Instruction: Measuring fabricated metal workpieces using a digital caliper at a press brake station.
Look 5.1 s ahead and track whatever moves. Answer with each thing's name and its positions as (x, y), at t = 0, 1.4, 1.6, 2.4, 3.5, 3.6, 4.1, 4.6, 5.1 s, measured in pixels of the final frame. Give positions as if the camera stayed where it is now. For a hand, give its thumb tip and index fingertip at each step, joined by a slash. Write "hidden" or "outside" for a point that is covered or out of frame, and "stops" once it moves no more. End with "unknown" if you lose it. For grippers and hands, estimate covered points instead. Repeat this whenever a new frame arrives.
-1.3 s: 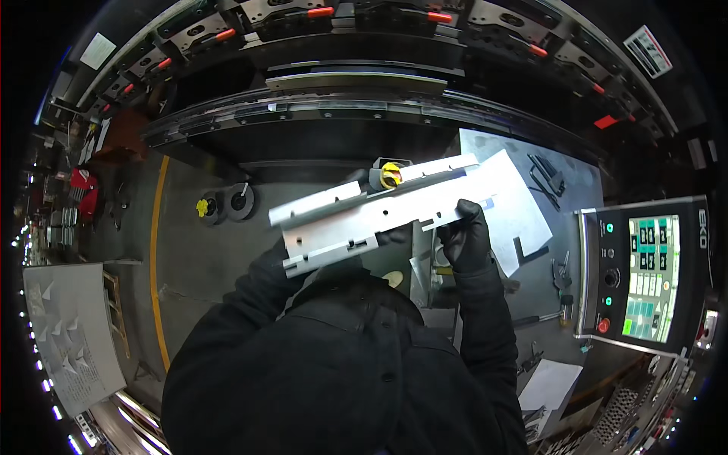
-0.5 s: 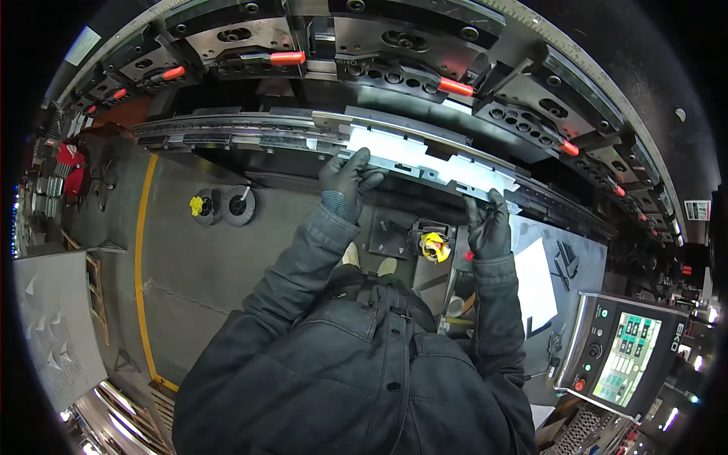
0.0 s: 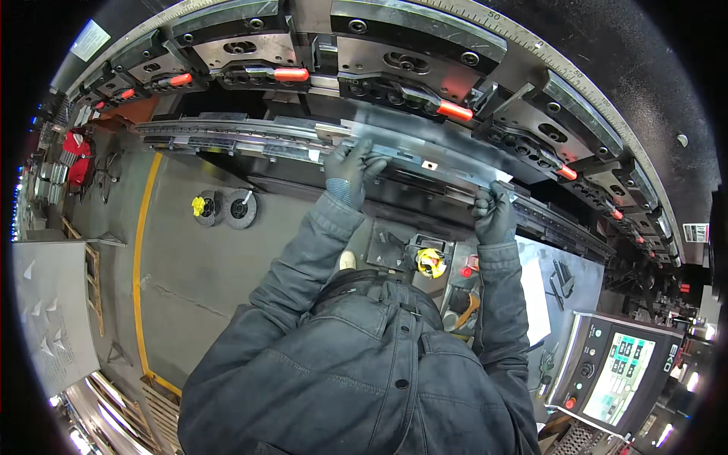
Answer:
bent sheet metal channel: (430, 159) (494, 183) (499, 186) (515, 184) (511, 176) (515, 181) (524, 176) (519, 177) (505, 173)
left hand: (367, 134)/(366, 135) (441, 149)/(434, 152) (439, 148)/(433, 153) (453, 135)/(446, 134) (446, 130)/(442, 127) (448, 131)/(443, 128) (443, 122)/(438, 127) (441, 124)/(439, 127) (428, 122)/(426, 121)
right hand: (496, 182)/(490, 179) (565, 203)/(558, 205) (569, 206)/(562, 208) (567, 190)/(566, 197) (575, 189)/(573, 195) (577, 193)/(576, 199) (575, 194)/(576, 201) (576, 197)/(578, 204) (564, 180)/(566, 185)

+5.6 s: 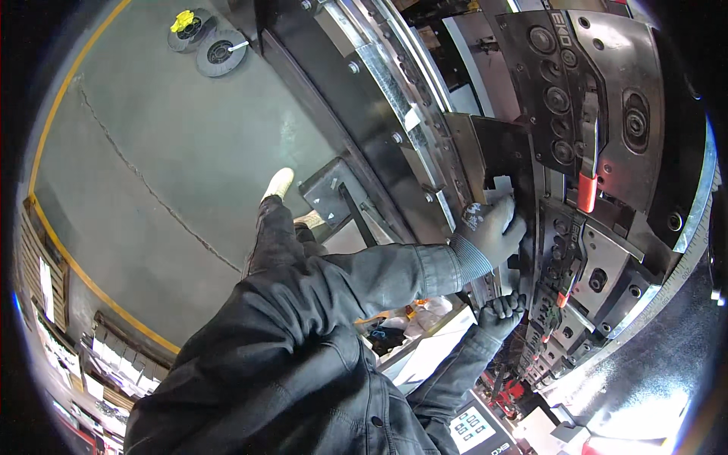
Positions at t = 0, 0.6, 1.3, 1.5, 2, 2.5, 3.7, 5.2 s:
bent sheet metal channel: (503, 271) (502, 273) (507, 275) (507, 275) (507, 274) (507, 261) (448, 254) (410, 338)
left hand: (515, 217)/(516, 211) (513, 217)/(512, 215) (516, 218)/(517, 210) (517, 217)/(518, 208) (520, 216)/(519, 211) (522, 211)/(518, 207) (425, 200)/(422, 198) (418, 344)/(408, 343)

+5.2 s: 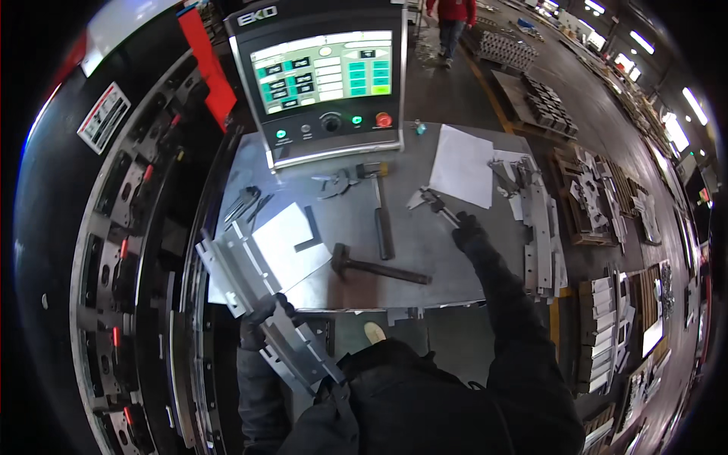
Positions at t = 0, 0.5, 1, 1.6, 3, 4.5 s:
bent sheet metal channel: (268, 313) (307, 279) (307, 290) (304, 297) (288, 286) (329, 287)
digital caliper: (441, 209) (370, 253) (360, 252) (370, 242) (401, 223) (382, 192)
left hand: (265, 298)/(282, 290) (308, 281)/(326, 274) (303, 278)/(318, 273) (290, 281)/(312, 269) (305, 316)/(314, 292) (341, 299)/(349, 275)
right hand: (455, 228)/(455, 213) (405, 270)/(404, 249) (379, 274)/(389, 243) (381, 267)/(396, 223) (424, 247)/(431, 216) (422, 216)/(425, 185)

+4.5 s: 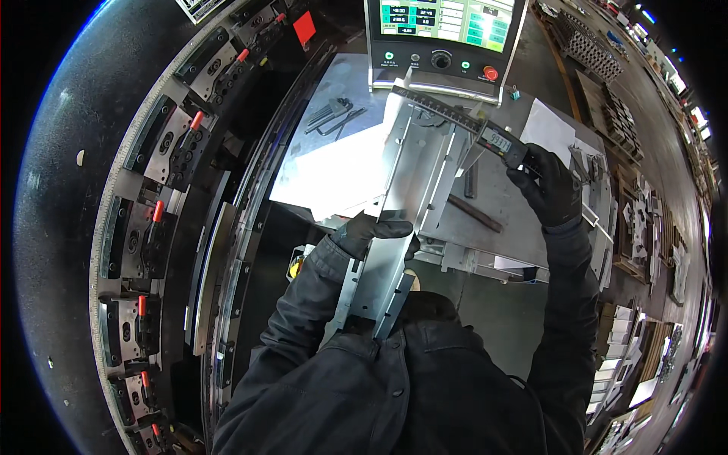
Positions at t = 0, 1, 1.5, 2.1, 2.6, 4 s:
bent sheet metal channel: (398, 214) (396, 217) (398, 221) (385, 219) stops
digital caliper: (483, 133) (479, 142) (479, 141) (467, 143) (466, 144) (480, 130)
left hand: (406, 229)/(421, 208) (393, 231)/(410, 205) (365, 266)/(386, 238) (359, 255)/(388, 231) (366, 236)/(398, 214) (336, 185)/(399, 186)
right hand: (514, 166)/(525, 139) (510, 174)/(522, 144) (511, 178)/(524, 150) (496, 180)/(515, 153) (495, 178)/(513, 151) (511, 174)/(517, 146)

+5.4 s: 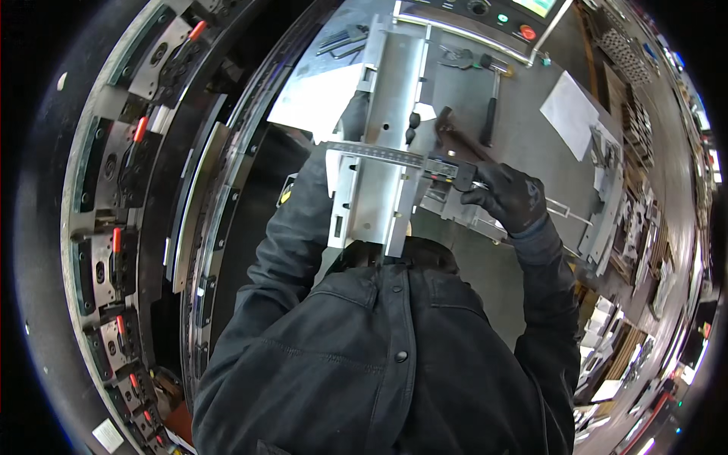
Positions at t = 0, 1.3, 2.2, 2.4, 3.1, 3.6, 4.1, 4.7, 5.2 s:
bent sheet metal channel: (386, 132) (382, 129) (388, 137) (387, 138) (378, 136) (389, 133) (383, 128) (372, 130) (370, 132)
digital caliper: (430, 166) (430, 164) (427, 170) (427, 172) (427, 174) (426, 186) (419, 199) (411, 200) (417, 200)
left hand: (378, 91)/(409, 95) (359, 85)/(399, 85) (373, 82)/(410, 86) (374, 86)/(411, 91) (378, 81)/(414, 93) (379, 77)/(413, 88) (366, 78)/(402, 87) (352, 81)/(401, 89) (343, 101)/(380, 104)
right hand: (467, 195)/(481, 167) (463, 195)/(475, 164) (468, 195)/(476, 160) (468, 194)/(475, 162) (466, 193)/(474, 165) (467, 206)/(475, 173) (460, 219)/(468, 182) (448, 224)/(463, 187) (454, 216)/(466, 183)

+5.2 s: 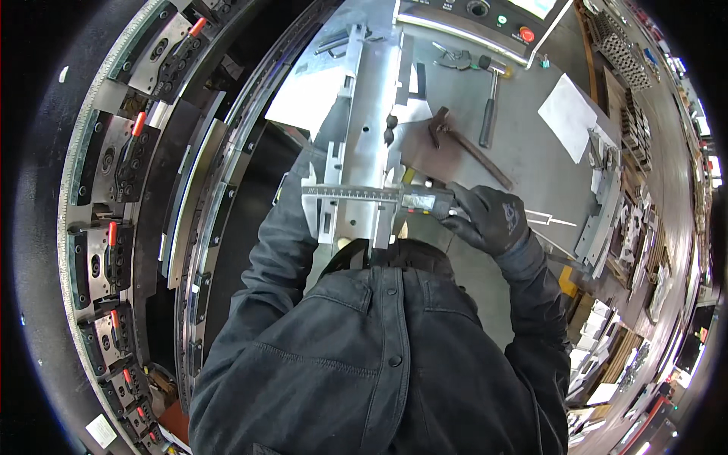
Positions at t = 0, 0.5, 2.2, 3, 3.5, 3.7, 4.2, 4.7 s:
bent sheet metal channel: (365, 132) (348, 140) (297, 198) (238, 322) (203, 319) (193, 313) (180, 289) (175, 292)
digital caliper: (409, 199) (535, 137) (522, 146) (522, 146) (522, 146) (522, 146) (522, 146) hidden
left hand: (338, 101)/(375, 104) (320, 95)/(370, 93) (245, 191)/(281, 154) (215, 340)/(202, 322) (205, 364)/(193, 344) (189, 377)/(179, 347) (177, 342)/(172, 325) (167, 339)/(161, 324)
right hand: (448, 216)/(460, 183) (534, 169)/(538, 156) (388, 208)/(376, 216) (320, 238)/(294, 224) (244, 246)/(223, 247) (214, 239)/(199, 237) (195, 225)/(188, 215) (182, 206)/(184, 213)

